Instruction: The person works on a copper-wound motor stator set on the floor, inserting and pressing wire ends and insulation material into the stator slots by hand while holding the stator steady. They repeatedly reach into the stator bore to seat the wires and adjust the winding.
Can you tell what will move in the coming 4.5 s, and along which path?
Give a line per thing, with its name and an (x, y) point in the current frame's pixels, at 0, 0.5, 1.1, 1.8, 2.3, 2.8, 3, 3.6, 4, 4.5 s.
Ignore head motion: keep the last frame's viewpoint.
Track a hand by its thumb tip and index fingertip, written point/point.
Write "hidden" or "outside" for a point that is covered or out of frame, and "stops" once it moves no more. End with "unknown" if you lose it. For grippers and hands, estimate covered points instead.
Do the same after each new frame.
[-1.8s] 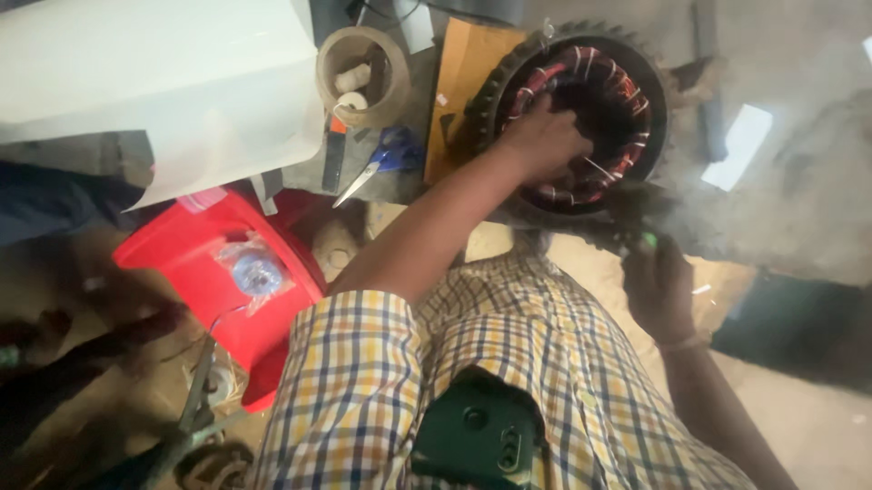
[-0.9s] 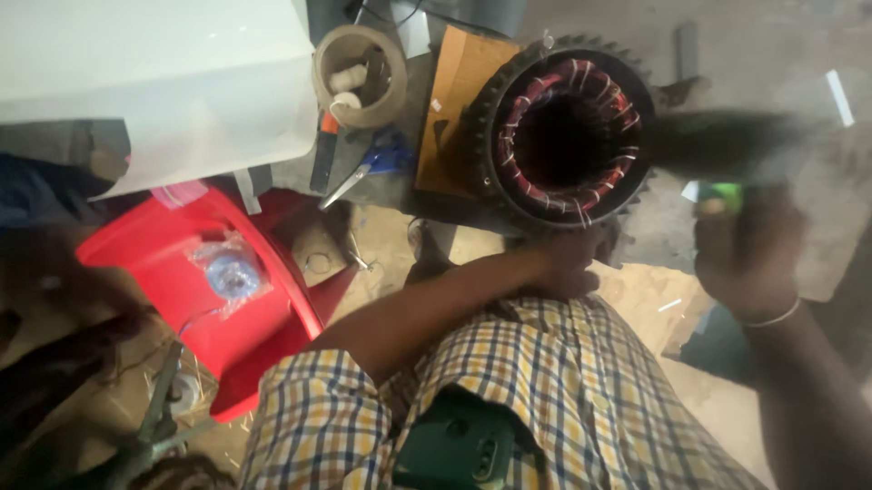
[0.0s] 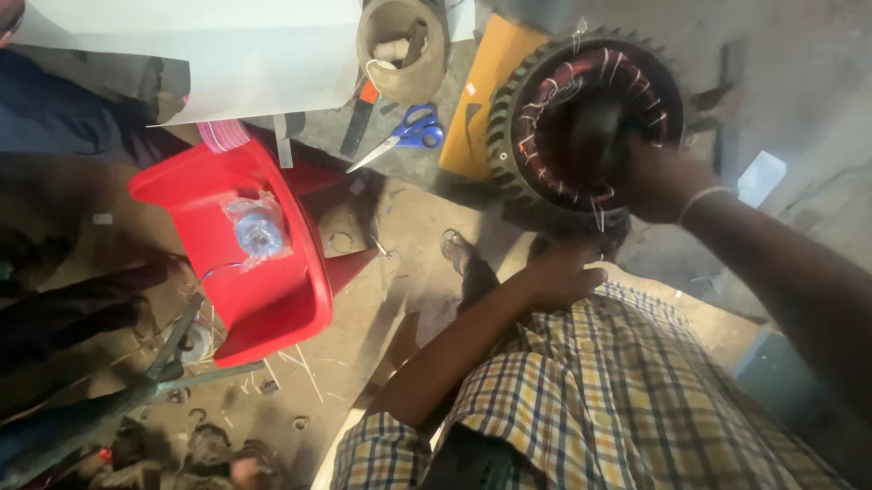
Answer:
black mallet with green handle: (616, 147) (642, 205) (647, 42) (657, 48) (657, 48) (657, 48) (657, 48) (657, 48) (682, 91) (688, 194)
white lacing string: (599, 220) (587, 204) (574, 209) (596, 208) (593, 227) (603, 223) (601, 222) (640, 160) (590, 177) (617, 175)
left hand: (602, 275)/(605, 252) (588, 257)/(586, 229) (582, 259)/(572, 232) (587, 197)/(589, 175) (586, 182)/(578, 189) (593, 183)/(586, 183) (592, 185)/(583, 186) (621, 186)/(621, 174) (561, 167)/(559, 173) (595, 144)/(591, 151)
right hand: (629, 167)/(631, 139) (647, 174)/(649, 167) (636, 68)/(649, 28) (609, 248)/(599, 233) (633, 172)/(623, 165) (623, 176)/(611, 168) (618, 185)/(622, 176) (656, 167)/(645, 157) (678, 122)/(687, 105) (685, 212)/(676, 196)

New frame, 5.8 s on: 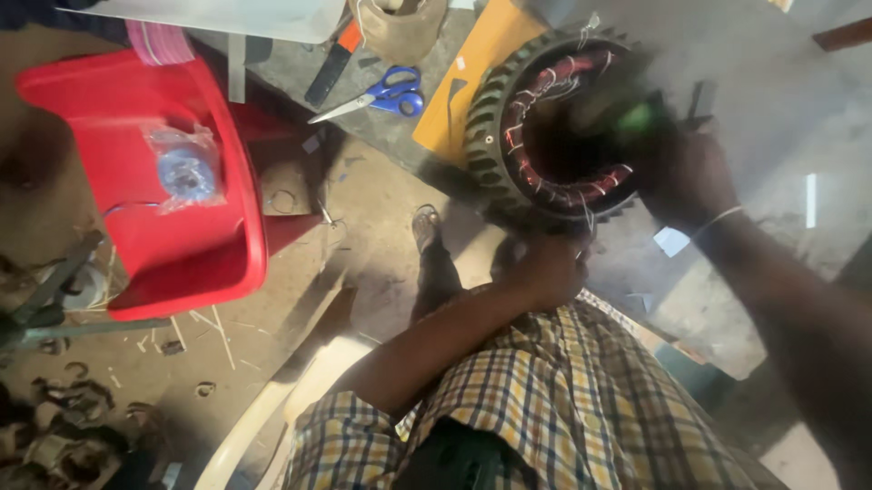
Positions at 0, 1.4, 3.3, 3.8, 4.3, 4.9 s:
black mallet with green handle: (632, 114) (662, 79) hidden hidden hidden (670, 181)
white lacing string: (590, 223) (568, 215) hidden hidden hidden (592, 152)
left hand: (585, 263)/(592, 246) (582, 243)/(575, 217) unknown
right hand: (627, 168)/(628, 166) (652, 120)/(674, 81) unknown

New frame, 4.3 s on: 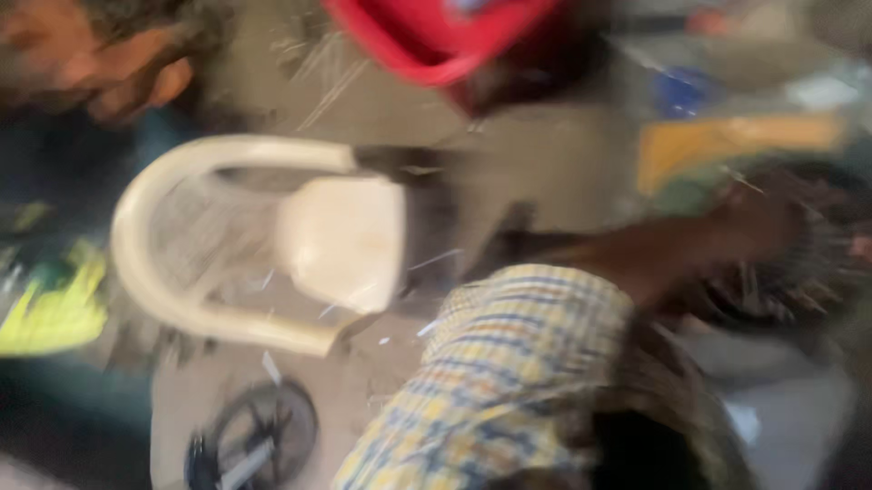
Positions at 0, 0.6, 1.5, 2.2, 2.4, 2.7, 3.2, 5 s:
black mallet with green handle: hidden (788, 360) outside (817, 300) outside outside outside outside
white lacing string: hidden (735, 295) (706, 345) (700, 327) (698, 321) (704, 312) (716, 314) hidden
left hand: (744, 268)/(754, 244) (719, 275)/(735, 256) (674, 369)/(666, 368) (664, 352)/(663, 351) (657, 347)/(664, 344) (666, 336)/(672, 330) (682, 346)/(693, 338) (753, 272)/(747, 264)

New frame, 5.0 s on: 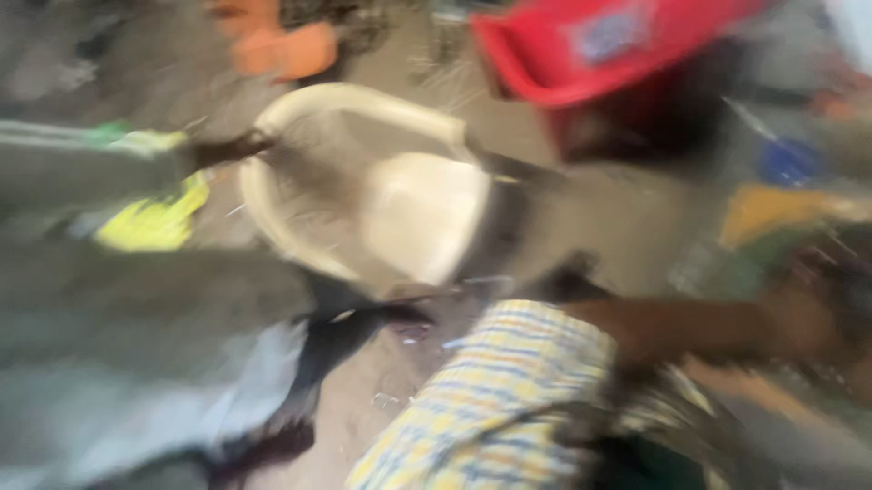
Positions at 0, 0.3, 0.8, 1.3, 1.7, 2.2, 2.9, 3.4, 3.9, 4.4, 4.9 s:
black mallet with green handle: outside outside outside outside outside (815, 431) outside outside outside outside outside
white lacing string: hidden (815, 383) (790, 400) (871, 411) (825, 393) (830, 388) (780, 438) (776, 442) (781, 441) (778, 436) (777, 425)
left hand: (823, 355)/(819, 347) (805, 371)/(796, 358) (793, 358)/(791, 359) (832, 389)/(857, 400) (790, 363)/(805, 346) (793, 359)/(801, 343) (711, 473)/(717, 468) (709, 473)/(716, 472) (711, 471)/(719, 476) (713, 457)/(724, 465) (714, 438)/(729, 447)
right hand: (839, 347)/(837, 346) (829, 377)/(835, 386) (823, 392)/(837, 388) outside outside (781, 446)/(782, 435) outside outside (856, 392)/(864, 392) (865, 423)/outside (833, 468)/(839, 471)

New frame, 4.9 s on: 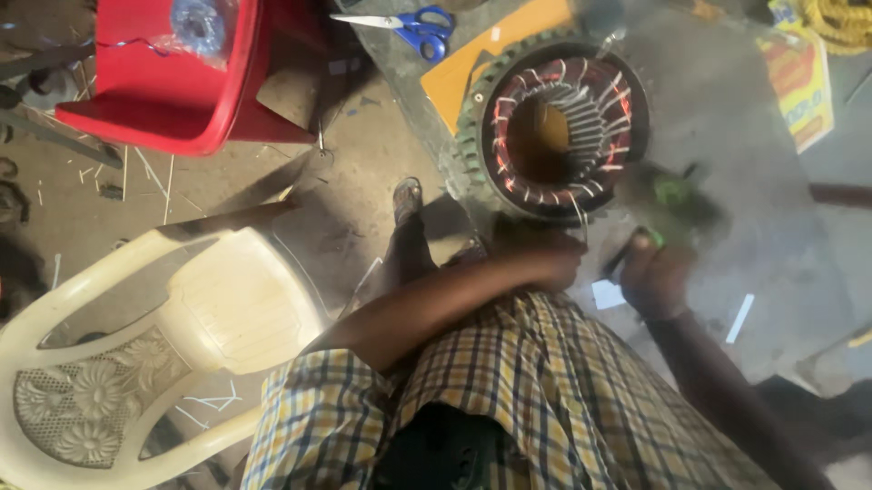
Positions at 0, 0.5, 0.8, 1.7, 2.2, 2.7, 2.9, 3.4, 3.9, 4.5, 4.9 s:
black mallet with green handle: (662, 220) (684, 167) (639, 107) hidden hidden hidden hidden hidden hidden hidden hidden
white lacing string: (582, 220) (571, 211) (573, 211) (575, 190) (568, 165) (573, 185) (576, 193) (581, 214) (593, 192) (581, 153) (600, 161)
left hand: (561, 272)/(574, 262) (566, 261)/(568, 255) (562, 266)/(566, 258) (555, 179)/(562, 176) (559, 133)/(587, 104) (703, 197)/(692, 175) (719, 185)/(733, 149) (574, 181)/(581, 179) (590, 171)/(599, 165) (565, 117)/(578, 97) (639, 163)/(661, 138)
right hand: (622, 236)/(627, 231) (656, 185)/(671, 172) (632, 134)/(668, 97) (595, 225)/(577, 215) (578, 249)/(575, 213) (613, 180)/(610, 160) (612, 191)/(605, 178) (607, 228)/(595, 216) (614, 232)/(599, 217) (582, 181)/(562, 158) (617, 148)/(617, 136)

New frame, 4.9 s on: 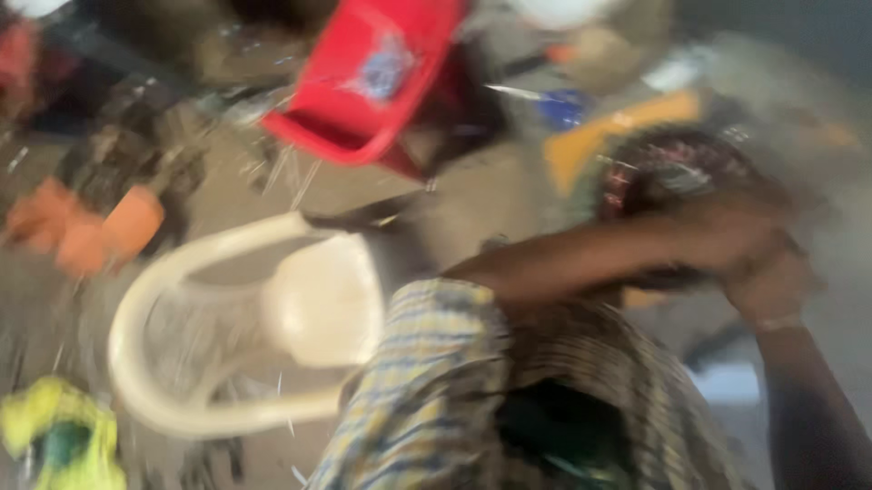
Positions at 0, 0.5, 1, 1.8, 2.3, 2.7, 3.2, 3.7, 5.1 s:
black mallet with green handle: hidden hidden hidden (702, 295) (687, 255) (830, 303) (726, 209) outside (813, 340)
copper-wound motor stator: (674, 204) (674, 204) (674, 204) (674, 204) (674, 204) (674, 204) (674, 204) (674, 204) (713, 247)
white lacing string: (712, 247) (738, 261) (727, 290) (685, 278) (687, 273) (707, 262) hidden hidden hidden
left hand: (755, 257)/(782, 240) (689, 303)/(702, 297) (679, 350)/(680, 350) (674, 251)/(672, 255) (679, 248)/(674, 257) (705, 261)/(717, 259) (698, 385)/(708, 383) (674, 283)/(691, 289) (643, 333)/(659, 339)
right hand: (733, 239)/(734, 228) (767, 260)/(771, 250) (666, 226)/(679, 220) (669, 348)/(677, 354) (660, 297)/(679, 305) (766, 346)/(801, 353) (703, 271)/(720, 263) (821, 346)/(828, 348) (622, 325)/(649, 309)

